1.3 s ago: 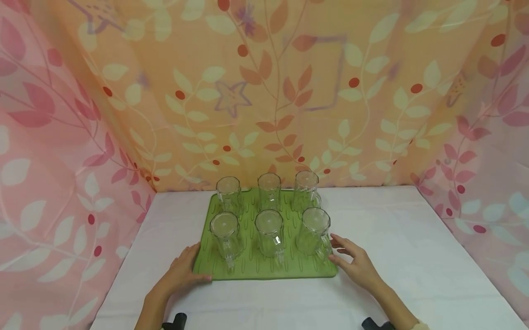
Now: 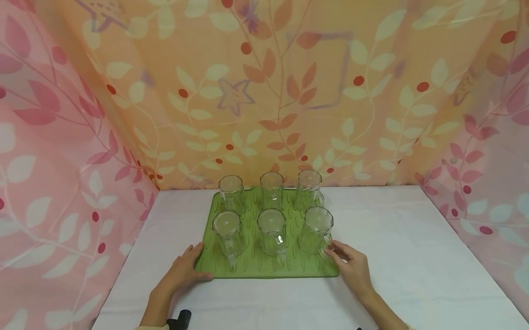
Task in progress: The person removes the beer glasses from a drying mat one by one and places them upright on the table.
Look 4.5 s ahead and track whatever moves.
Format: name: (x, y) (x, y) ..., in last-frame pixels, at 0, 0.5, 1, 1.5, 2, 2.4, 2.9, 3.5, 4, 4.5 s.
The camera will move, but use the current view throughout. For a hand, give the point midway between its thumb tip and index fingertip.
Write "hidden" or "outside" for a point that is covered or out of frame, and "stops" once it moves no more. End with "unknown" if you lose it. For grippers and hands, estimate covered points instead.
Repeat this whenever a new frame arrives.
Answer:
clear glass beer mug: (316, 231) (316, 231) (317, 230) (318, 231) (319, 230) (321, 225) (320, 212) (316, 201) (314, 197) (312, 195)
right hand: (328, 250) (328, 248) (333, 246) (338, 242) (341, 240) (343, 234) (342, 222) (338, 213) (335, 210) (333, 209)

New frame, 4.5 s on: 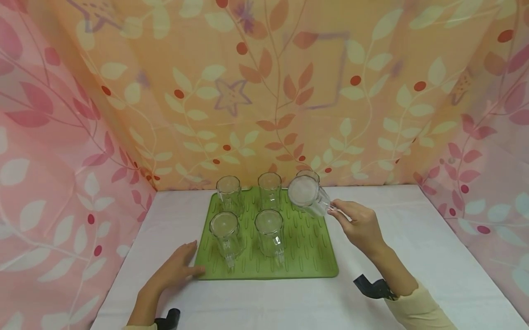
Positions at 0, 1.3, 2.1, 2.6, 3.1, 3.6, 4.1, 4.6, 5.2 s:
clear glass beer mug: (309, 196) (297, 195) (285, 198) (280, 200) (277, 201) (276, 202) (276, 203) (274, 203) (272, 205)
left hand: (198, 257) (221, 196) (250, 184) (261, 184) (272, 189) (271, 189) (271, 189) (268, 195) (267, 199)
right hand: (330, 209) (317, 209) (306, 213) (300, 216) (300, 217) (299, 219) (297, 222) (307, 207) (311, 197)

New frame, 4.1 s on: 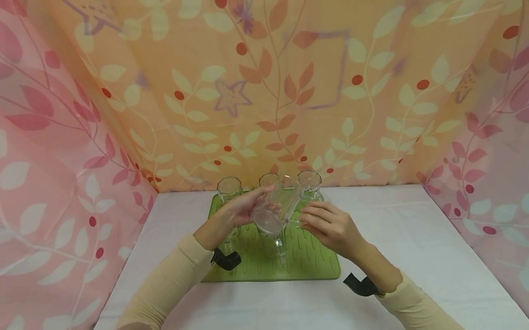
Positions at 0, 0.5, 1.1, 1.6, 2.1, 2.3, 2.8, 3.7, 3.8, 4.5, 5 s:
clear glass beer mug: (277, 204) (275, 204) (273, 206) (272, 209) (273, 212) (274, 213) (276, 216) (277, 219) (277, 219) (282, 213) (291, 197)
left hand: (272, 190) (269, 196) (268, 200) (266, 203) (268, 208) (268, 209) (270, 212) (271, 213) (272, 213) (271, 211) (267, 214)
right hand: (299, 224) (309, 209) (312, 198) (310, 197) (307, 197) (305, 199) (302, 204) (303, 208) (303, 208) (309, 204) (320, 195)

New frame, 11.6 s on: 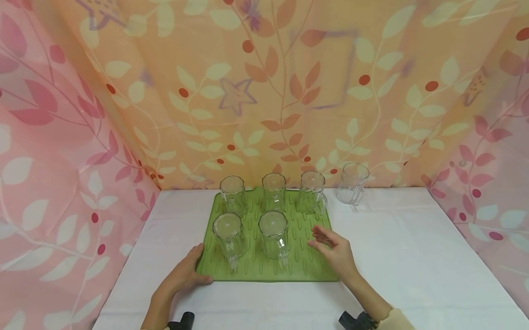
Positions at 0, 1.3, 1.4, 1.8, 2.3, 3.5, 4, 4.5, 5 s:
clear glass beer mug: (274, 236) (274, 236) (274, 235) (273, 235) (275, 235) (283, 234) (285, 233) (289, 231) (294, 228)
right hand: (311, 236) (279, 260) (279, 261) (278, 260) (282, 257) (302, 246) (304, 244) (309, 242) (315, 236)

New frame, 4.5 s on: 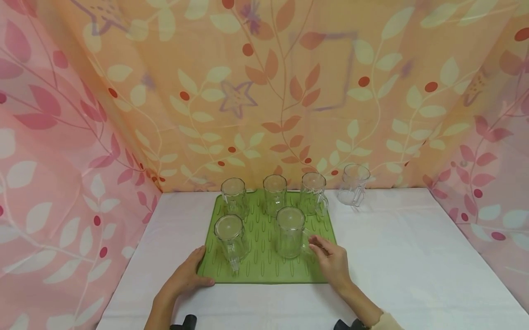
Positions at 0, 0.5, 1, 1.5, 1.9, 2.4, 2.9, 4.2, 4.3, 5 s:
clear glass beer mug: (290, 233) (295, 229) (299, 223) (299, 212) (297, 208) (296, 205) (296, 203) (297, 199) (295, 200) (293, 205)
right hand: (310, 243) (316, 237) (321, 231) (321, 222) (321, 218) (321, 216) (321, 214) (320, 214) (319, 215) (314, 218)

